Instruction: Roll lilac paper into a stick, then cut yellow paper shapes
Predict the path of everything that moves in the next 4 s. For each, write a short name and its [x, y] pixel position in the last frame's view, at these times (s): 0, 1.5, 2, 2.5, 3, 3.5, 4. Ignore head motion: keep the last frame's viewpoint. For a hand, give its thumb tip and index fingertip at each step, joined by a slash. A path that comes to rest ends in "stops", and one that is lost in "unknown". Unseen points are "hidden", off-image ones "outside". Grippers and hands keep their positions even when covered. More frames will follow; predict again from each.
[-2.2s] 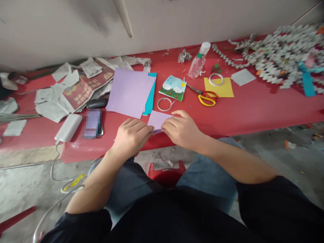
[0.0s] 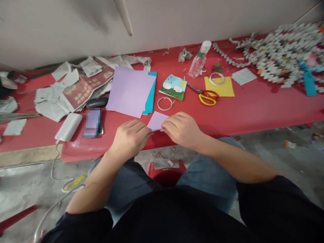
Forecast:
left hand: [152, 133]/[150, 133] [146, 127]/[149, 127] [144, 126]/[144, 127] [141, 124]/[139, 125] [151, 130]/[149, 132] [150, 128]/[147, 134] [152, 128]/[150, 131]
right hand: [165, 127]/[165, 128] [169, 121]/[166, 124] [169, 122]/[166, 123] [174, 117]/[172, 111] [163, 127]/[164, 130] [165, 125]/[166, 129] [164, 126]/[167, 129]

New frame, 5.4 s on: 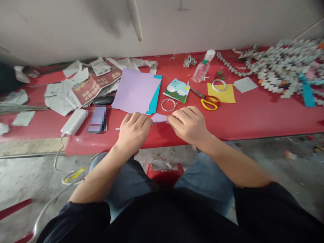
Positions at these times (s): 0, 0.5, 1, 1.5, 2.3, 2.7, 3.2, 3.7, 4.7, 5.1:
lilac paper sheet / rolled stick: [159, 119] [160, 120] [160, 121] [161, 120] [156, 119] [148, 118] [160, 126] [161, 123] stops
left hand: [149, 122]/[150, 125] [154, 126]/[154, 125] [153, 124]/[154, 126] [155, 124]/[152, 126] [144, 118]/[145, 119] [140, 115]/[141, 116] [158, 124]/[155, 126] [155, 125]/[157, 125] [157, 126]/[153, 128] [156, 126]/[153, 126]
right hand: [173, 119]/[171, 121] [172, 121]/[172, 125] [168, 123]/[170, 125] [172, 120]/[172, 123] [180, 113]/[180, 114] [195, 104]/[193, 100] [168, 122]/[167, 125] [171, 120]/[170, 124] [171, 122]/[171, 127] [172, 121]/[172, 125]

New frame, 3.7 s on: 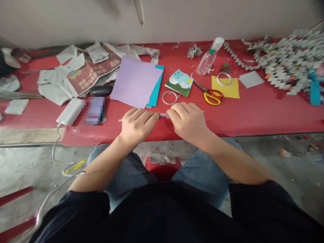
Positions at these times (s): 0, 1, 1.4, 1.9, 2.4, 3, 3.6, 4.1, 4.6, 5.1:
lilac paper sheet / rolled stick: [163, 115] [164, 117] [163, 117] [162, 105] [160, 110] [162, 115] [163, 121] stops
left hand: [155, 117]/[158, 118] [157, 119]/[154, 121] [157, 118]/[154, 119] [145, 110]/[144, 111] [151, 112]/[148, 114] [157, 118]/[157, 117] [157, 118]/[155, 120] [158, 118]/[154, 121] [154, 115]/[154, 118] [154, 115]/[152, 118]
right hand: [173, 113]/[171, 117] [172, 114]/[173, 120] [174, 114]/[174, 118] [191, 100]/[185, 103] [173, 114]/[167, 110] [169, 116]/[168, 119] [173, 115]/[172, 120] [172, 114]/[172, 119] [171, 114]/[172, 117] [170, 114]/[173, 116]

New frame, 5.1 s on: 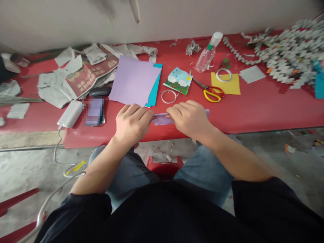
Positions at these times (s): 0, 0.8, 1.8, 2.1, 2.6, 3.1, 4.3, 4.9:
lilac paper sheet / rolled stick: [162, 119] [156, 106] [161, 114] [161, 113] [161, 114] [161, 113] [158, 114] [158, 114]
left hand: [152, 114]/[151, 118] [137, 107]/[137, 111] [151, 113]/[150, 116] [149, 113]/[148, 116] [151, 115]/[148, 118] [151, 115]/[148, 115] [151, 115]/[148, 113] [152, 115]/[148, 116]
right hand: [168, 113]/[172, 115] [189, 97]/[190, 89] [170, 112]/[167, 113] [170, 113]/[166, 113] [170, 113]/[166, 111] [172, 110]/[168, 110] stops

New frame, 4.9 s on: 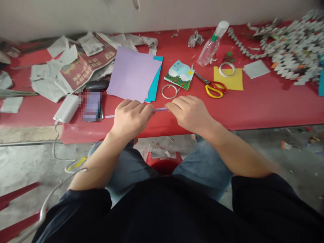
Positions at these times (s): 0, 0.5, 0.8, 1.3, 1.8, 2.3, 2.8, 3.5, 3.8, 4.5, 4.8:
lilac paper sheet / rolled stick: [159, 109] [159, 109] [159, 110] [159, 108] [158, 108] [159, 106] [160, 105] [161, 85] [164, 94] [168, 102] [168, 100]
left hand: [153, 111]/[148, 112] [152, 111]/[148, 111] [150, 110]/[150, 111] [151, 110]/[150, 110] [148, 108]/[148, 110] [147, 108]/[148, 108] [147, 109]/[147, 107] [152, 108]/[153, 111] [159, 112]/[162, 116] [165, 115]/[169, 120] [166, 119]/[167, 121]
right hand: [174, 106]/[168, 107] [172, 108]/[168, 108] [172, 109]/[168, 109] [175, 106]/[171, 108] [177, 105]/[171, 105] [177, 103]/[176, 105] [182, 101]/[182, 102] [188, 82]/[183, 94] [166, 107]/[162, 105] [161, 114]/[161, 115] [160, 115]/[162, 115]

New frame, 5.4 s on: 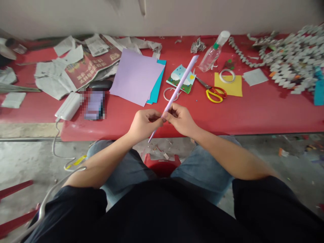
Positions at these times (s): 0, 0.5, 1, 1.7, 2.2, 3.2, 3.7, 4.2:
lilac paper sheet / rolled stick: [173, 98] [144, 89] [139, 85] [147, 86] [143, 88] [162, 96] [152, 79] [139, 78]
thin white tape roll: [171, 95] [171, 95] [171, 95] [171, 95] [170, 94] [167, 108] [163, 102] [156, 95]
left hand: [167, 119]/[165, 119] [147, 98]/[147, 101] [143, 96]/[147, 98] [153, 103]/[154, 106] [145, 97]/[147, 100] [159, 114]/[159, 115] [151, 110]/[153, 111] [142, 104]/[145, 106]
right hand: [162, 114]/[165, 116] [177, 97]/[171, 108] [149, 138]/[153, 137] [152, 130]/[157, 133] [176, 101]/[176, 99] [171, 109]/[169, 101] [167, 111]/[170, 98] [164, 166]/[159, 157]

